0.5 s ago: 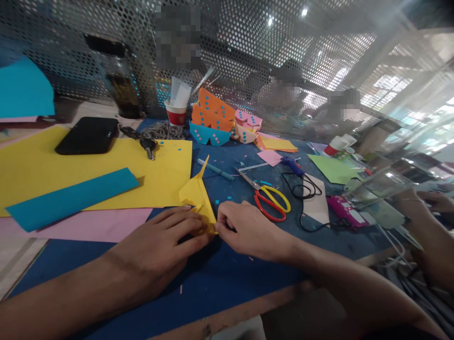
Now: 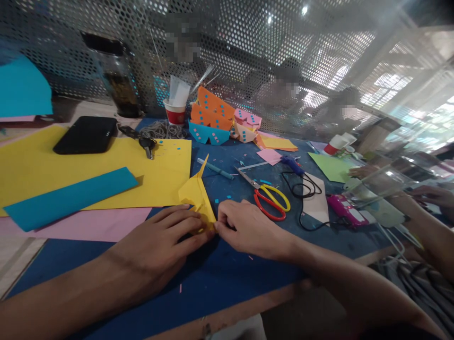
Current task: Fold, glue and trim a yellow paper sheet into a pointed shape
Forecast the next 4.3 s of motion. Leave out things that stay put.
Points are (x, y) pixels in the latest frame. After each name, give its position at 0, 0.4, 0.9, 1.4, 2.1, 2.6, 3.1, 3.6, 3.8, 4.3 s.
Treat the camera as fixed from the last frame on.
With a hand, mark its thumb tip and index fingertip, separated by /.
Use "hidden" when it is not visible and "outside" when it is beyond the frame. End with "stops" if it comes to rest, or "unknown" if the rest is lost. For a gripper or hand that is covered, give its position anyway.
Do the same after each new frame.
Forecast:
scissors with red and yellow handles: (258, 191) (258, 191) (258, 191) (258, 191) (258, 191) (259, 190) (265, 191) (252, 194) (240, 196) (238, 198)
left hand: (185, 244)/(214, 237) (184, 244)/(212, 238) (187, 248)/(213, 237) (187, 246)/(212, 237) (179, 238)/(212, 228) (178, 227)/(211, 225) (184, 227)/(214, 228) (180, 227)/(211, 224) stops
right hand: (220, 223)/(225, 226) (219, 223)/(225, 225) (219, 221)/(225, 227) (217, 221)/(226, 226) (215, 219)/(221, 218) (263, 191)/(266, 192) (264, 194)/(274, 194) (224, 192)/(231, 208) (217, 200)/(227, 205) (219, 206)/(227, 208)

